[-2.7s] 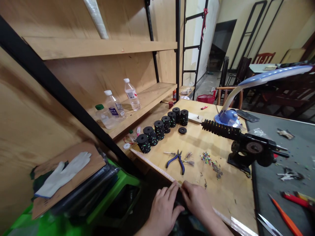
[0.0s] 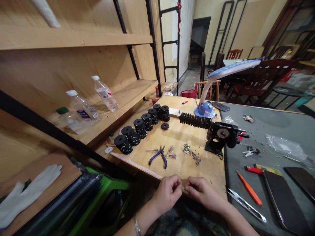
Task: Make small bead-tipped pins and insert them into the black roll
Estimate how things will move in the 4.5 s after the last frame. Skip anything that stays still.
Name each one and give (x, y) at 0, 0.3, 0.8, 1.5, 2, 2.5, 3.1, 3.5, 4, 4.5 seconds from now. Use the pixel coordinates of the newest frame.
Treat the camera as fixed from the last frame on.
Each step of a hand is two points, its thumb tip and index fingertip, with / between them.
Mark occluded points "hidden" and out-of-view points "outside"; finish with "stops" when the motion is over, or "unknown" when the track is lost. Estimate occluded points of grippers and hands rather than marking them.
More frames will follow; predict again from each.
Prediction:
thin beaded pin: (183, 189) (181, 186) (180, 186) (181, 184) (181, 186) (181, 186) (181, 185) (179, 181) stops
left hand: (180, 187)/(181, 191) (177, 181)/(175, 186) (176, 179)/(174, 184) (175, 178)/(173, 183) (177, 179)/(176, 184) (177, 180)/(177, 185) (180, 184)/(179, 188) (178, 178)/(176, 183) (182, 183)/(180, 187) (180, 181)/(178, 185)
right hand: (187, 187)/(189, 194) (191, 189)/(188, 191) (190, 186)/(188, 188) (190, 183)/(190, 185) (188, 181)/(188, 186) (186, 182)/(188, 188) (184, 184)/(182, 188) (194, 186)/(193, 188) (188, 184)/(187, 189) (192, 184)/(192, 189)

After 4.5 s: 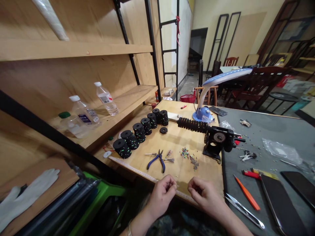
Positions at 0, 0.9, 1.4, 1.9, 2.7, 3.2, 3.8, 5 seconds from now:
thin beaded pin: (179, 186) (186, 186) (187, 189) (190, 185) (190, 186) (192, 183) (191, 186) (192, 187)
left hand: (178, 185)/(175, 189) (186, 194)/(189, 188) (187, 192)/(187, 191) (183, 189)/(182, 191) (188, 185)/(185, 190) (185, 183)/(183, 192) (191, 185)/(187, 190) (193, 186)/(190, 190)
right hand: (189, 188)/(190, 193) (186, 186)/(194, 194) (189, 186)/(194, 194) (192, 181)/(198, 188) (190, 186)/(197, 192) (192, 180)/(201, 186) (191, 181)/(200, 187) (192, 183)/(199, 189)

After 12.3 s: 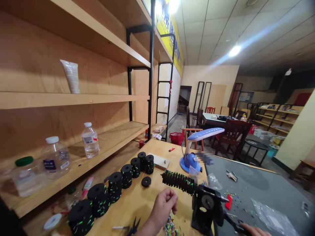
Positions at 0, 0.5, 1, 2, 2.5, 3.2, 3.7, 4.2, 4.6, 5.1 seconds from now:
winder crank handle: hidden hidden (242, 216) (237, 205) (235, 202) (232, 204) (233, 207) (223, 215) stops
left hand: (179, 193)/(175, 200) (179, 188)/(178, 193) (178, 188)/(179, 193) (173, 196)/(173, 206) (177, 189)/(176, 200) (175, 187)/(176, 197) (177, 186)/(176, 196) (176, 188)/(174, 197) stops

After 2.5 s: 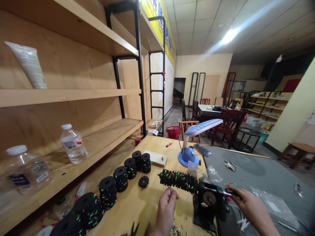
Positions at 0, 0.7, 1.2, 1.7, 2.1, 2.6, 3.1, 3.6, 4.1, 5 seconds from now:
winder crank handle: (235, 193) (233, 195) (233, 198) (227, 210) stops
right hand: (231, 193)/(227, 189) (229, 193)/(225, 191) (228, 197)/(225, 192) outside (185, 235)/outside (179, 235)/outside outside (181, 233)/outside (181, 193)/(179, 194) (179, 190)/(178, 192)

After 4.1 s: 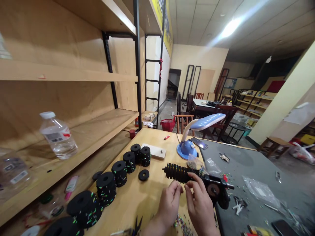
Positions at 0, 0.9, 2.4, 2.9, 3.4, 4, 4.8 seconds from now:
right hand: (189, 186)/(186, 187) (186, 184)/(184, 185) (188, 160)/(187, 165) unknown

